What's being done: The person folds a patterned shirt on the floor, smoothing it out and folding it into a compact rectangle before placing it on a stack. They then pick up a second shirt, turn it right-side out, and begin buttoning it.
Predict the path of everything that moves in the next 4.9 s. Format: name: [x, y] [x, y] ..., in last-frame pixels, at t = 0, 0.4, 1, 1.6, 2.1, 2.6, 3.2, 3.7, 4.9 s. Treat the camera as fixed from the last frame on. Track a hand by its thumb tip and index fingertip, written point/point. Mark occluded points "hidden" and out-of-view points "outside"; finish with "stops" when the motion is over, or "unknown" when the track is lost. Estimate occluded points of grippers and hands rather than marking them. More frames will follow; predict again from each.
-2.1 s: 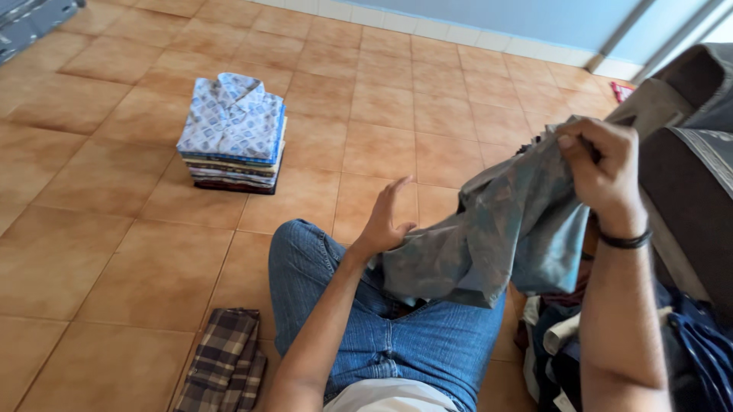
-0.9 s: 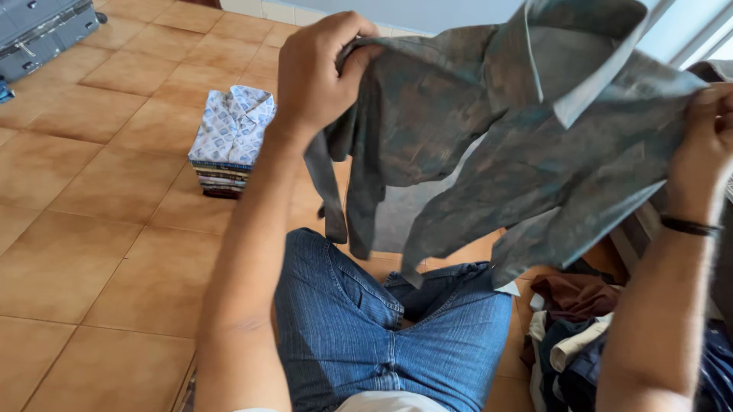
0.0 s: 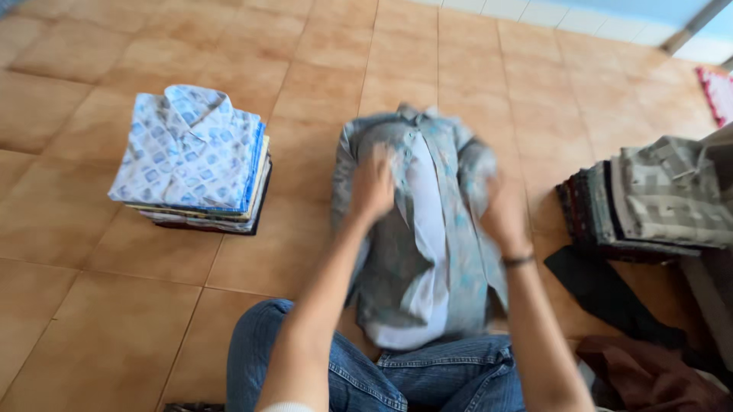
grey and teal patterned shirt: [421, 223] [423, 207] [422, 213] [410, 213] [413, 220] [411, 220] [405, 218] [406, 224] [402, 226]
left hand: [388, 175]/[385, 149] [385, 285]/[385, 253] [322, 256]/[317, 239] [359, 271]/[355, 265] [341, 293]/[338, 283] [330, 293]/[326, 282] [320, 287]/[314, 279] [318, 289]/[311, 277] [320, 296]/[306, 278]
right hand: [477, 200]/[491, 178] [458, 278]/[467, 259] [435, 290]/[442, 261] [441, 263]/[441, 262] [419, 304]/[422, 298] [408, 314]/[408, 308] [403, 305]/[404, 293] [400, 312]/[402, 299] [473, 321]/[481, 311]

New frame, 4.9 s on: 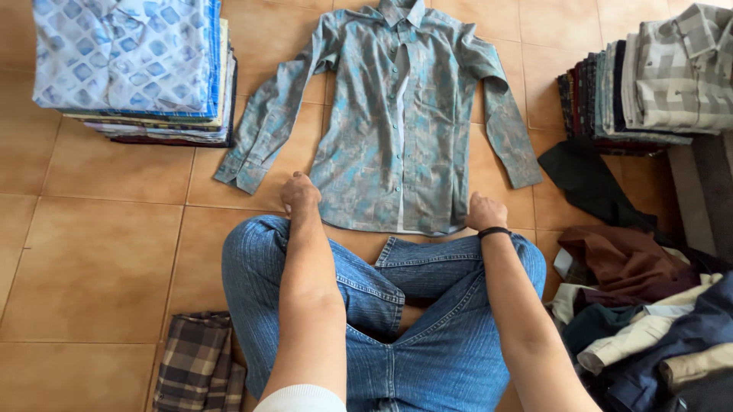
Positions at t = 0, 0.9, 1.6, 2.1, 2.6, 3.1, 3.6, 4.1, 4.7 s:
left hand: [314, 197]/[296, 179] [373, 190]/[372, 176] [388, 199]/[388, 187] [392, 194]/[397, 191] [397, 196]/[395, 194] stops
right hand: [468, 215]/[475, 205] [411, 215]/[418, 205] [403, 216]/[403, 206] [400, 199]/[408, 191] [407, 199]/[407, 195] [405, 195]/[405, 196] [400, 197]/[402, 196] [402, 193]/[403, 190] [403, 193]/[402, 189]

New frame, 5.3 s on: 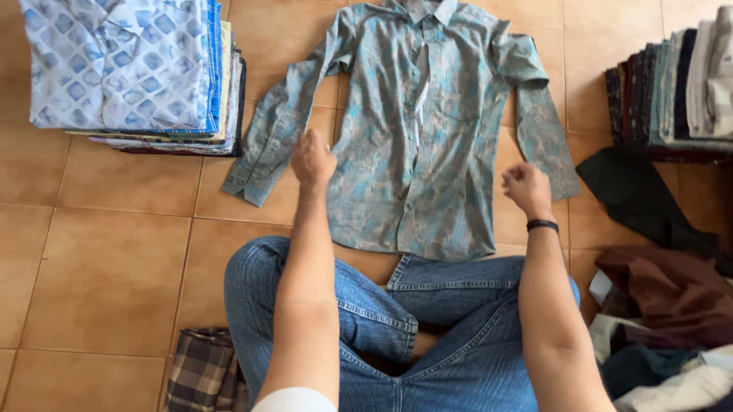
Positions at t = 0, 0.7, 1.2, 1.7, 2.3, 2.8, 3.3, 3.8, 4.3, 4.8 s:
left hand: [330, 148]/[322, 141] [326, 146]/[311, 145] [318, 196]/[304, 178] [406, 180]/[406, 174] [409, 184]/[407, 183] [411, 184]/[409, 183] [412, 184]/[407, 182] [412, 184]/[410, 183] [412, 182]/[411, 182] [416, 179]/[409, 179]
right hand: [500, 176]/[503, 178] [492, 185]/[506, 183] [501, 221]/[509, 208] [413, 187]/[429, 174] [424, 184]/[426, 181] [418, 190]/[422, 183] [423, 189]/[424, 186] [421, 187]/[422, 185] [421, 184]/[421, 183] [420, 182]/[422, 177]

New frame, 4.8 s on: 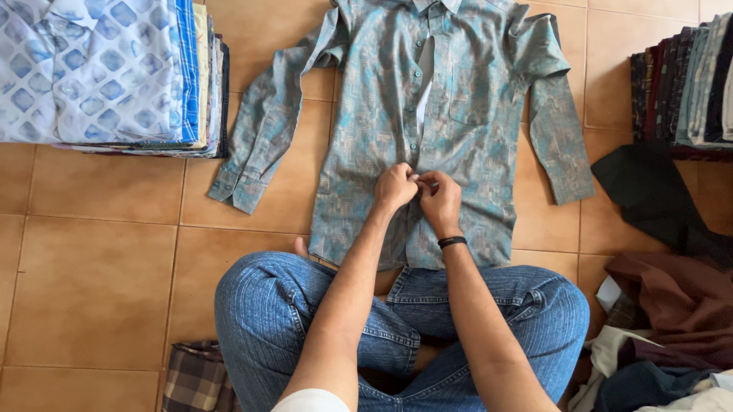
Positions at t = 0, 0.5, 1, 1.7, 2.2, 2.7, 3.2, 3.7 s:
grey and teal patterned shirt: [420, 126] [420, 125] [420, 124] [425, 125] [427, 119] [448, 109] [428, 144] [421, 147]
left hand: [417, 177]/[410, 177] [414, 174]/[408, 175] [393, 165]/[393, 159] [323, 135]/[307, 130] [329, 135]/[313, 121] [322, 110]/[315, 97] [315, 191]/[314, 181] [363, 176]/[367, 167]
right hand: [422, 182]/[424, 178] [421, 181]/[421, 179] [443, 177]/[445, 176] [513, 158]/[516, 167] [516, 170]/[535, 154] [583, 157]/[609, 143] [504, 224]/[517, 202] [480, 199]/[483, 189]

